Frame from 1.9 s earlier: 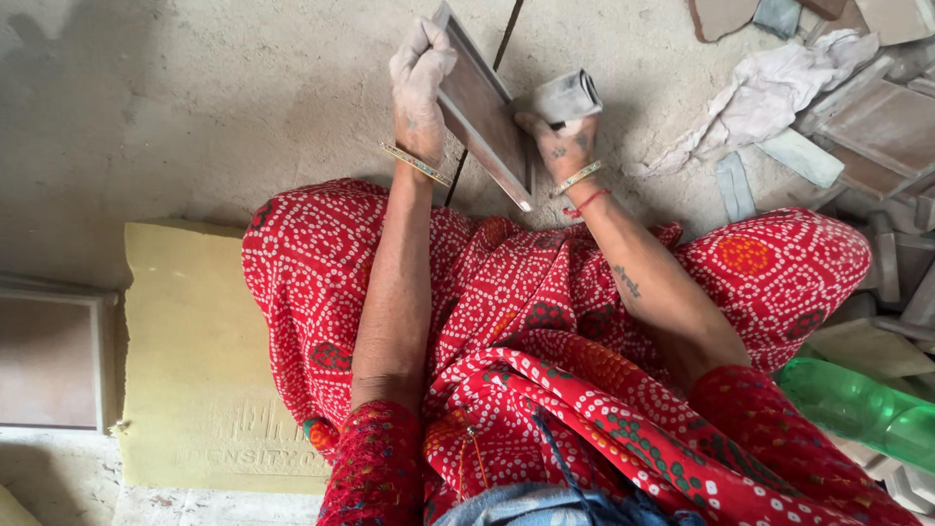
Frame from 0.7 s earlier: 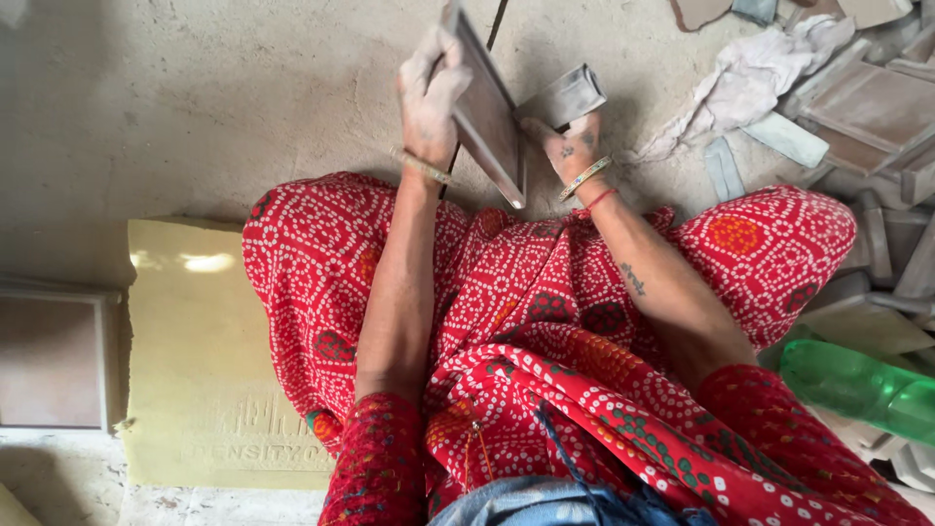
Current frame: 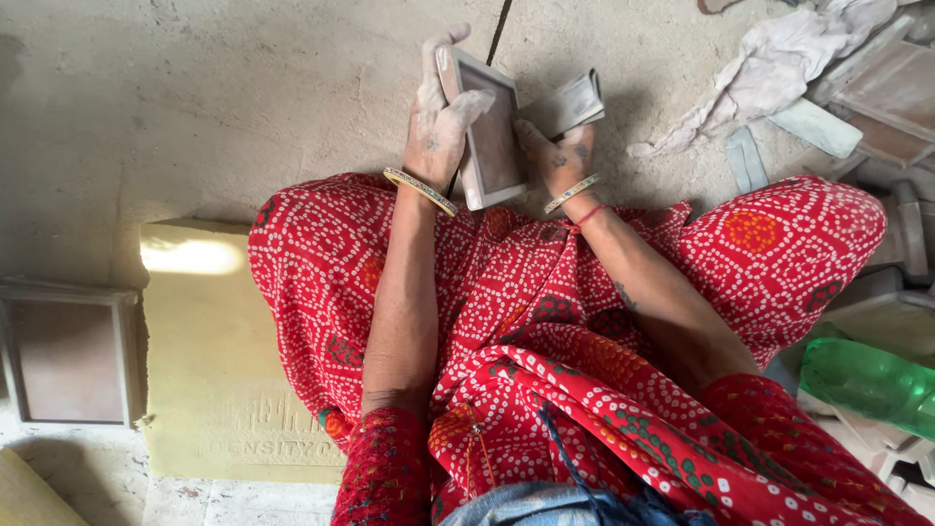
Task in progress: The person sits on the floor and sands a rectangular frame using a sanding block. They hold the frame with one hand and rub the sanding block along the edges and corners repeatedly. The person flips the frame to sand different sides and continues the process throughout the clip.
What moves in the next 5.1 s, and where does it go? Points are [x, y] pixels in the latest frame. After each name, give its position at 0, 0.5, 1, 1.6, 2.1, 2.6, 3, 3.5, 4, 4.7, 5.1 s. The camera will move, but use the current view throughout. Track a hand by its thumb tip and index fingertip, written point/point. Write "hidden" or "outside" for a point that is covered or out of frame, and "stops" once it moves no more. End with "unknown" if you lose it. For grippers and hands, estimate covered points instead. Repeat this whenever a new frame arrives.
rectangular brown stone frame: [485, 127] [495, 130] [495, 128] [493, 132] [495, 134] [485, 137] [487, 141] [496, 148] [518, 136] stops
folded grey sandpaper block: [567, 105] [562, 94] [557, 76] [569, 103] [567, 127] [563, 122] [562, 116] [566, 142] [561, 130] [567, 122] [562, 128]
left hand: [480, 102]/[461, 33] [497, 109]/[482, 51] [497, 108]/[482, 50] [495, 113]/[480, 50] [486, 106]/[476, 58] [467, 110]/[463, 63] [470, 104]/[472, 76] [480, 113]/[476, 71] [501, 115]/[511, 70] [505, 114]/[523, 61] [503, 109]/[518, 60]
right hand: [520, 119]/[529, 112] [518, 107]/[528, 92] [520, 104]/[531, 92] [522, 130]/[528, 116] [529, 143]/[536, 126] [525, 148]/[550, 106] [518, 132]/[533, 110] [536, 175]/[547, 154] [532, 170]/[556, 113] [535, 160]/[546, 135] [530, 164]/[558, 110]

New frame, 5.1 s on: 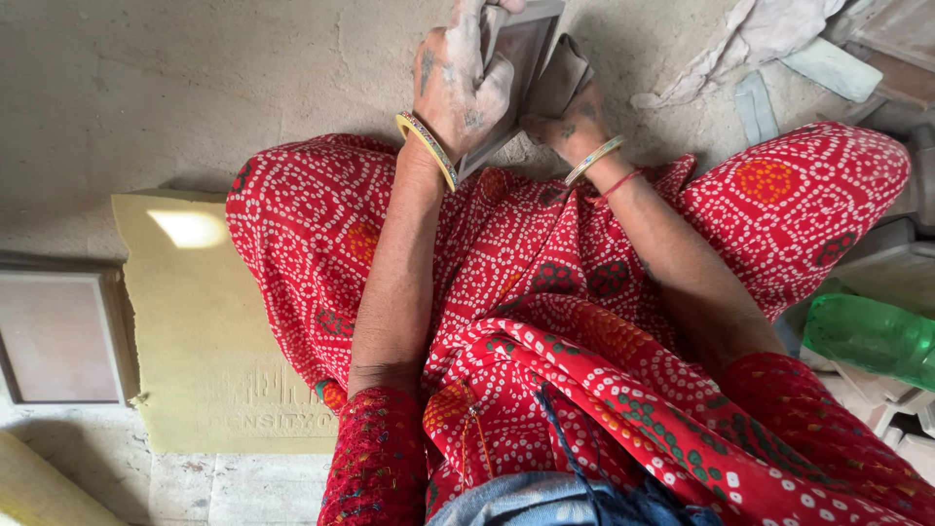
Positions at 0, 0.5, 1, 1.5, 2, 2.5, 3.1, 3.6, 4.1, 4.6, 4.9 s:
rectangular brown stone frame: [514, 79] [515, 76] [508, 76] [458, 50] [474, 28] [485, 34] [514, 45] [523, 44] [511, 57] [500, 99] [501, 87]
folded grey sandpaper block: [558, 77] [556, 74] [551, 67] [627, 9] [568, 50] outside outside [572, 7] [565, 5] [486, 87] [510, 70]
left hand: [493, 54]/outside [483, 55]/outside [481, 52]/outside [403, 38]/outside [448, 8]/outside [459, 9]/outside [483, 53]/[485, 22] [516, 58]/[509, 37] [509, 75]/[497, 60] [488, 92]/[481, 80] [502, 80]/[498, 67]
right hand: [525, 119]/[554, 58] [524, 123]/[545, 105] [526, 119]/[545, 95] [571, 21]/[589, 24] [528, 78]/[553, 76] outside [597, 35]/[630, 49] [570, 46]/outside [567, 34]/outside [524, 89]/[509, 29] [518, 80]/[526, 12]

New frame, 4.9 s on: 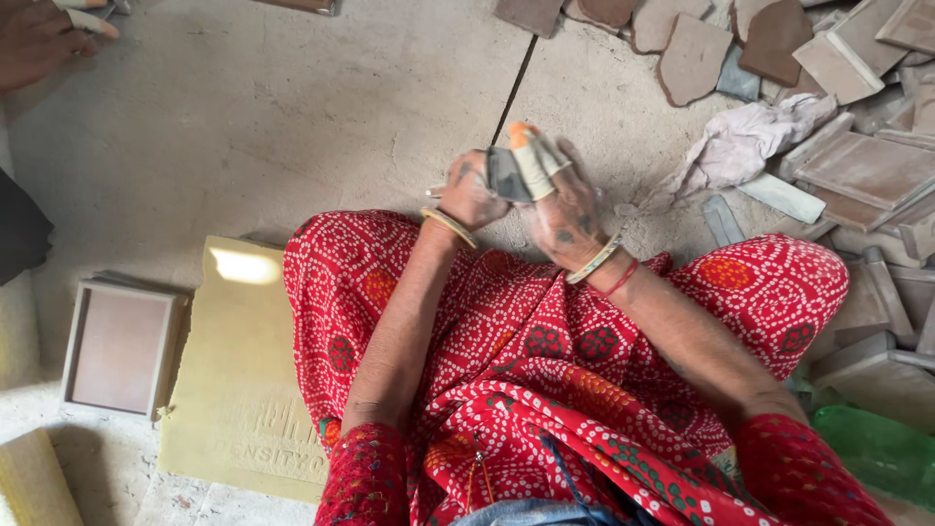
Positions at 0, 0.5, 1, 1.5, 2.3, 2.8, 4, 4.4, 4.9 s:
rectangular brown stone frame: [514, 197] [512, 180] [523, 177] [505, 173] [474, 192] [485, 190] [476, 197] [494, 196] [483, 184]
folded grey sandpaper block: [510, 174] [514, 163] [557, 159] [579, 149] [474, 164] [487, 147] [497, 184] [440, 166] [570, 165]
left hand: [515, 192]/[512, 182] [518, 187]/[509, 185] [515, 189]/[507, 173] [488, 177]/[481, 163] [471, 204]/[469, 188] [475, 194]/[477, 184] [465, 202]/[469, 186] [475, 197]/[470, 183] [454, 197]/[442, 178]
right hand: [518, 183]/[520, 136] [515, 183]/[530, 129] [563, 183]/[572, 130] [590, 174]/[595, 138] [486, 191]/[503, 148] [496, 182]/[515, 136] [496, 210]/[506, 154] [452, 191]/[459, 152] [576, 196]/[580, 170]

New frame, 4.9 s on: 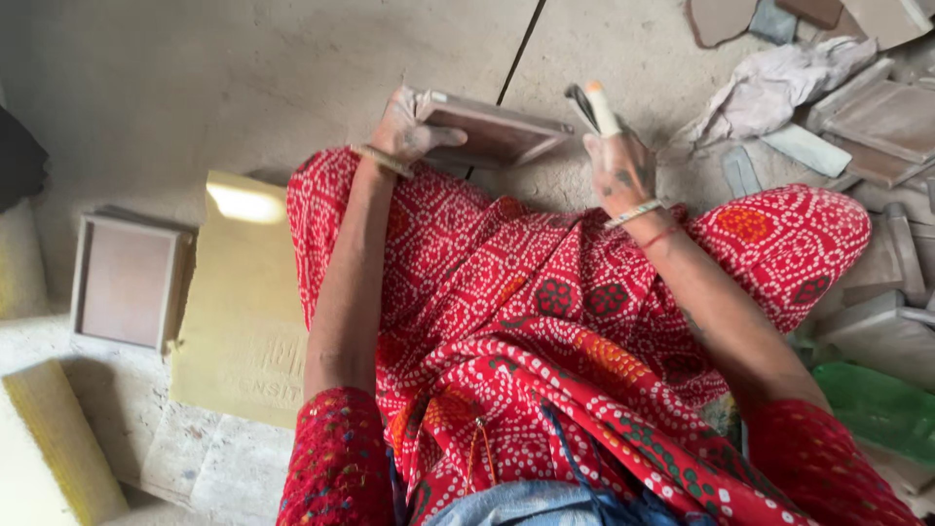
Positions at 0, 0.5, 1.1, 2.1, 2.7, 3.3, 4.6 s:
rectangular brown stone frame: [492, 129] [471, 129] [465, 137] [481, 130] [483, 134] [474, 132] [504, 126]
folded grey sandpaper block: [584, 110] [472, 103] [451, 113] [449, 100] [447, 110] [425, 96] [496, 129]
left hand: [462, 142]/[450, 121] [470, 140]/[473, 123] [479, 130]/[473, 122] [459, 69]/[457, 74] [471, 76]/[469, 76] [469, 65]/[474, 73] [475, 76]/[471, 65]
right hand: [589, 143]/[594, 115] [482, 136]/[459, 97] [471, 142]/[456, 106] [468, 133]/[480, 118] [461, 138]/[467, 118] [453, 131]/[468, 124] [513, 160]/[498, 124]

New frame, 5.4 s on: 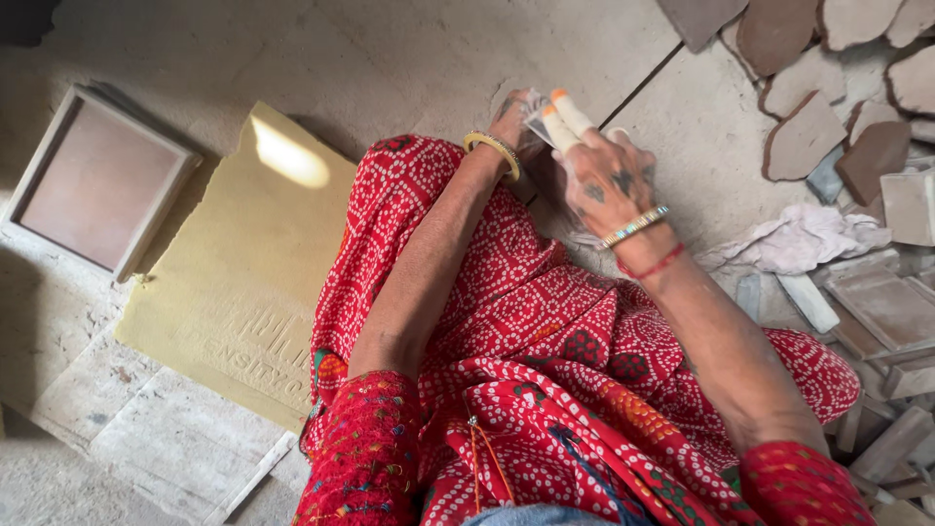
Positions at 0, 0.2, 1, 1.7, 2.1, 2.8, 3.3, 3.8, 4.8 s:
rectangular brown stone frame: [549, 169] [552, 173] [553, 176] [544, 167] [562, 172] [561, 178] [560, 170] [558, 180] [585, 168]
folded grey sandpaper block: [545, 126] [558, 148] [555, 148] [534, 120] [578, 182] [570, 156] [569, 178] [525, 125] [639, 144]
left hand: [546, 80]/[555, 96] [564, 107]/[561, 108] [563, 109]/[560, 110] [567, 107]/[564, 118] [551, 117]/[553, 116] [550, 131]/[547, 108] [545, 134]/[552, 119] [549, 134]/[544, 122] [546, 160]/[551, 158]
right hand: [566, 172]/[578, 175] [564, 175]/[569, 158] [562, 178]/[564, 152] [547, 162]/[560, 157] [586, 218]/[586, 185] [577, 188]/[581, 155] [580, 210]/[583, 182] [539, 159]/[546, 128] [630, 171]/[643, 136]

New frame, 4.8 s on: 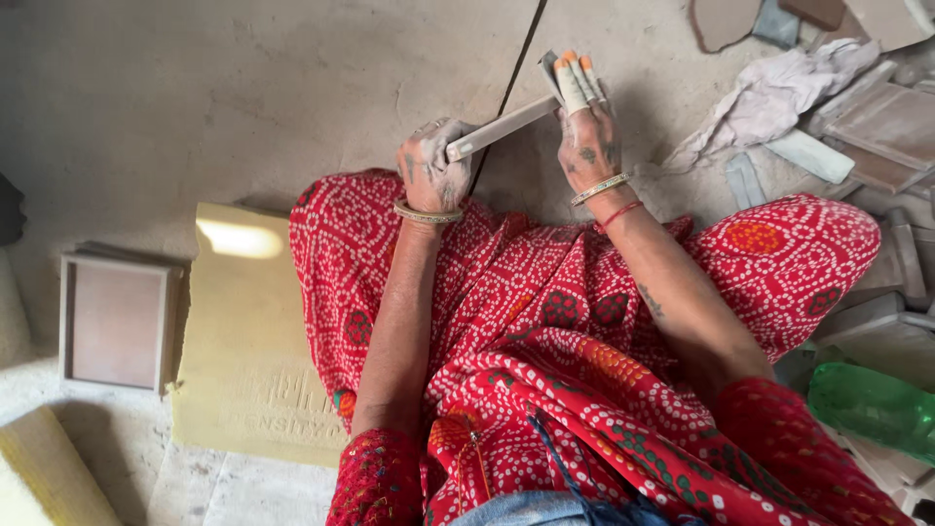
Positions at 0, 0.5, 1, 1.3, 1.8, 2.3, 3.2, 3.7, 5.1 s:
rectangular brown stone frame: [504, 126] [489, 113] [496, 120] [497, 120] [522, 112] [486, 127] [485, 157] [496, 113] [517, 159]
folded grey sandpaper block: [554, 77] [547, 52] [535, 57] [537, 54] [598, 54] [496, 85] [463, 131] [548, 86] [540, 162]
left hand: [463, 135]/[469, 131] [447, 139]/[443, 120] [468, 143]/[465, 136] [464, 146]/[462, 143] [488, 151]/[485, 114] [469, 136]/[479, 124] [494, 140]/[487, 137] [462, 131]/[486, 114] [497, 131]/[499, 140]
right hand: [559, 107]/[553, 68] [551, 100]/[549, 76] [548, 99]/[548, 86] [561, 108]/[559, 82] [604, 85]/[619, 48] [545, 109]/[525, 66] [516, 154]/[498, 124] [572, 130]/[576, 87] [572, 195]/[550, 158]

